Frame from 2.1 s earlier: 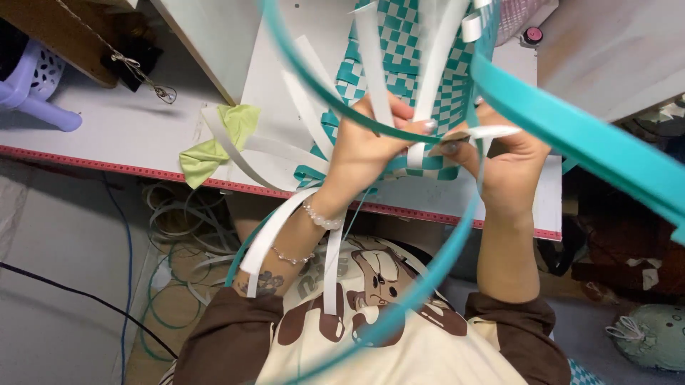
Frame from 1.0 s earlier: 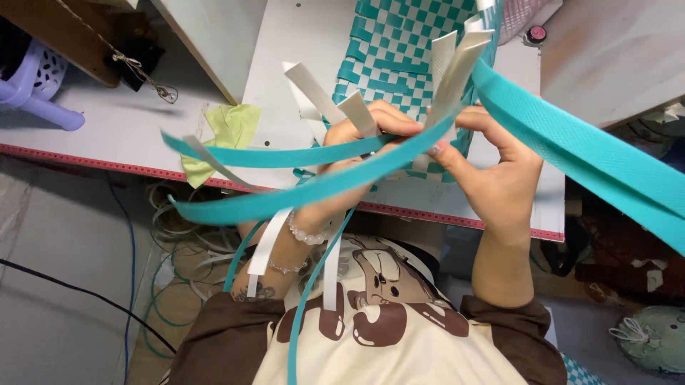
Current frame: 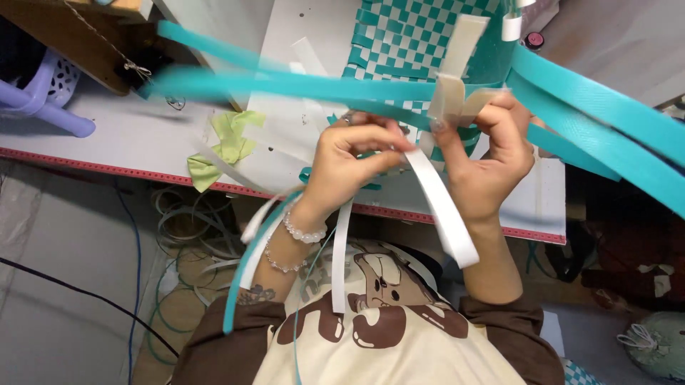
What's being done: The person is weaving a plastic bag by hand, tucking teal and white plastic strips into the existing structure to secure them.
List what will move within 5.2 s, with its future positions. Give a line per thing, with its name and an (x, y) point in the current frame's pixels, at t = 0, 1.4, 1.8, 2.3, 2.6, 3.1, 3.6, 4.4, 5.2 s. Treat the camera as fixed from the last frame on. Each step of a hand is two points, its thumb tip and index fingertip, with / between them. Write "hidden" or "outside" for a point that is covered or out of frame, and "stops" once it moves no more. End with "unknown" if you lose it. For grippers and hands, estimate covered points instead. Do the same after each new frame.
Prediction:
teal and white woven plastic bag: (423, 75) (419, 85) (419, 87) (423, 86) (410, 89) (417, 90) (417, 93) (416, 93) (417, 87)
left hand: (408, 157)/(410, 146) (411, 145)/(414, 135) (403, 149)/(415, 136) (399, 266)/(396, 189) (410, 231)/(432, 204) (396, 143)/(419, 140) (395, 156)/(421, 145) (463, 164)/(455, 163) (448, 157)/(439, 154)
right hand: (436, 115)/(455, 117) (414, 139)/(442, 125) (455, 101)/(468, 113) (448, 102)/(453, 108) (437, 107)/(436, 114) (457, 115)/(476, 123) (470, 133)/(495, 116) (475, 162)/(499, 116) (490, 218)/(478, 206)

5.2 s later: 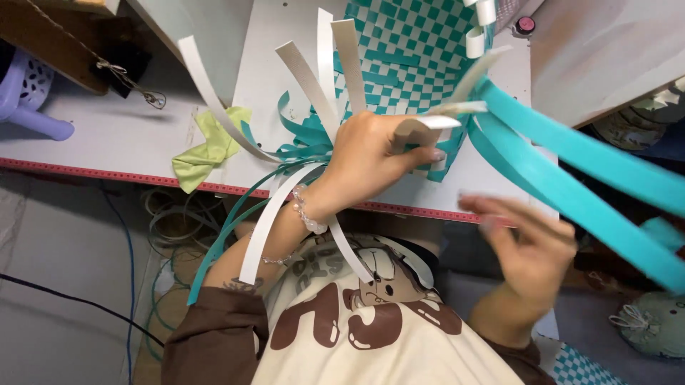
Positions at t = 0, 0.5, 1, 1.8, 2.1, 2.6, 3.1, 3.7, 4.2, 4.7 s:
teal and white woven plastic bag: (407, 80) (409, 75) (401, 66) (404, 72) (401, 74) (395, 73) (401, 75) (398, 78) (402, 78) (403, 85)
left hand: (441, 152)/(431, 149) (438, 150)/(438, 133) (423, 148)/(418, 140) (427, 140)/(424, 135) (422, 136)/(417, 123) (419, 145)/(410, 145) (408, 149)/(403, 142) (410, 141)/(403, 136) (368, 126)/(374, 117) (394, 158)/(409, 154)
right hand: (484, 214)/(472, 201) (477, 145)/(475, 143) (507, 93)/(507, 99) (448, 122)/(442, 122) (428, 117)/(433, 107) (418, 122)/(435, 112) (419, 113)/(426, 120) (402, 130)/(426, 124) (418, 123)/(435, 124) (411, 146)/(427, 141)

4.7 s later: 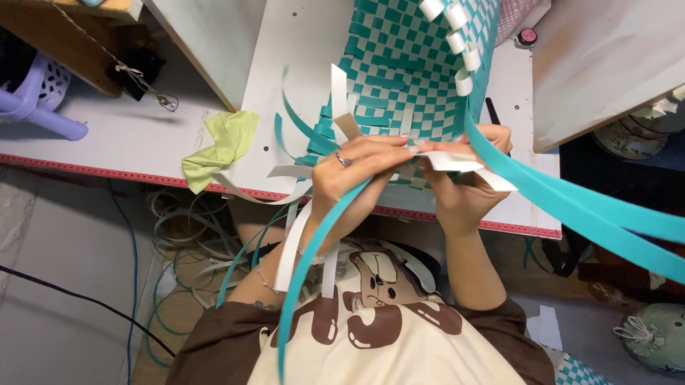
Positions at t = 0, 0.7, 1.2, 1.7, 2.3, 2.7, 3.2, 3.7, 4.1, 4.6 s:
teal and white woven plastic bag: (412, 88) (415, 91) (398, 92) (402, 80) (404, 84) (404, 90) (406, 91) (415, 81) (418, 73) (419, 76)
left hand: (402, 157)/(417, 153) (375, 168)/(389, 160) (375, 278)/(402, 214) outside (399, 190)/(420, 157) (429, 181)/(428, 179) (425, 169)/(429, 169) (434, 130)/(418, 146) (439, 136)/(437, 136) (433, 132)/(440, 137)
right hand: (418, 147)/(434, 142) (447, 134)/(450, 138) (435, 145)/(424, 148) (433, 138)/(443, 146) (412, 174)/(427, 176) (416, 216)/(420, 207) (468, 201)/(477, 192) (488, 163)/(509, 180) (448, 146)/(447, 138) (491, 141)/(513, 104)

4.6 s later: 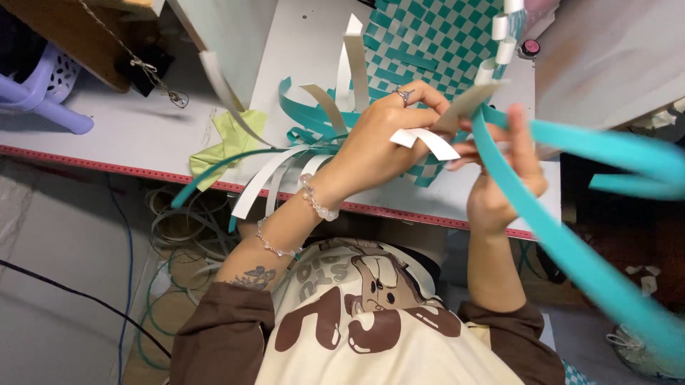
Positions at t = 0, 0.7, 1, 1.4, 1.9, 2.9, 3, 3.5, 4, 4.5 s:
teal and white woven plastic bag: (428, 79) (418, 81) (426, 81) (423, 75) (412, 83) (420, 82) stops
left hand: (440, 133)/(447, 139) (436, 146)/(448, 146) (419, 122)/(425, 132) (421, 126)/(417, 129) (414, 141)/(420, 145) (412, 150)/(408, 148) (412, 157)/(414, 146) (405, 142)/(401, 129) (401, 146)/(396, 143) (393, 142)/(387, 133)
right hand: (496, 144)/(518, 109) (440, 128)/(435, 122) (449, 145)/(443, 134) (443, 161)/(447, 154) (418, 145)/(424, 131) (401, 155)/(419, 135) (411, 145)/(423, 144) (410, 147)/(416, 150) (427, 136)/(433, 145) (419, 142)/(427, 150)

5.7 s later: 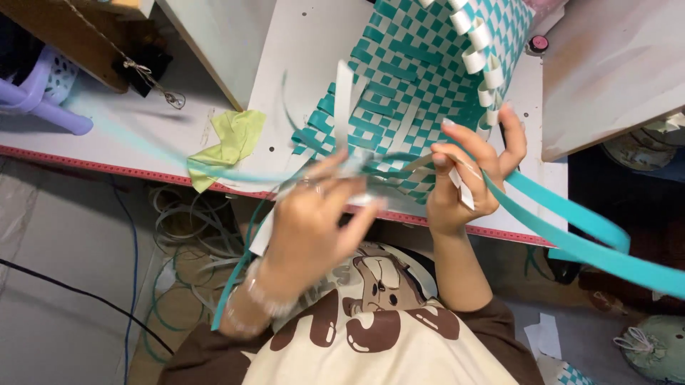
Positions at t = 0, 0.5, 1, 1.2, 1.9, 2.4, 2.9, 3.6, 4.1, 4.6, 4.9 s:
left hand: (383, 204)/(364, 182) (426, 168)/(429, 156) (428, 190)/(444, 153) (438, 179)/(450, 166) (441, 155)/(433, 142) (444, 159)/(447, 147) (445, 163)/(450, 150) (441, 164)/(440, 149) (441, 170)/(440, 172) (431, 160)/(432, 165) (429, 169)/(434, 146)
right hand: (441, 157)/(437, 150) (459, 152)/(441, 147) (442, 161)/(433, 154) (434, 170)/(424, 163) (484, 211)/(501, 185) (445, 201)/(455, 195) (444, 190)/(439, 189) (457, 163)/(445, 172) (443, 146)/(442, 152) (433, 175)/(438, 152) (447, 151)/(445, 153)

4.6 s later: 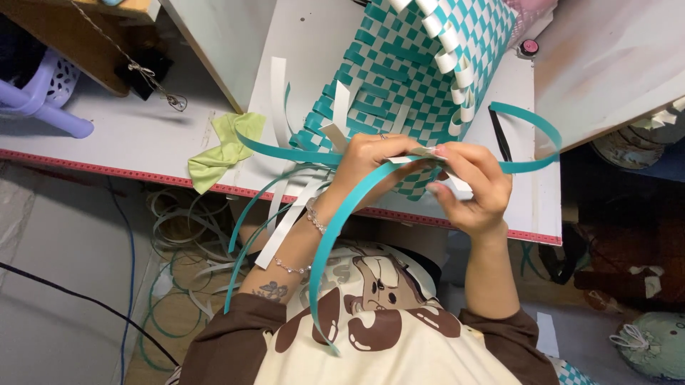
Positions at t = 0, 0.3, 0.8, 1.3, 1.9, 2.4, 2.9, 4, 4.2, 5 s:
left hand: (429, 157)/(430, 161) (427, 165)/(432, 142) (425, 165)/(423, 166) (422, 164)/(421, 160) (399, 176)/(396, 172) (406, 176)/(422, 171) (371, 187)/(381, 172) (423, 157)/(427, 153) (427, 151)/(421, 155) (423, 162)/(416, 145)
right hand: (431, 171)/(435, 149) (444, 147)/(442, 150) (443, 150)/(437, 154) (426, 151)/(428, 156) (435, 147)/(435, 152) (418, 155)/(422, 163) (430, 147)/(435, 158) (504, 248)/(508, 234) (450, 259)/(454, 243) (407, 168)/(408, 170)

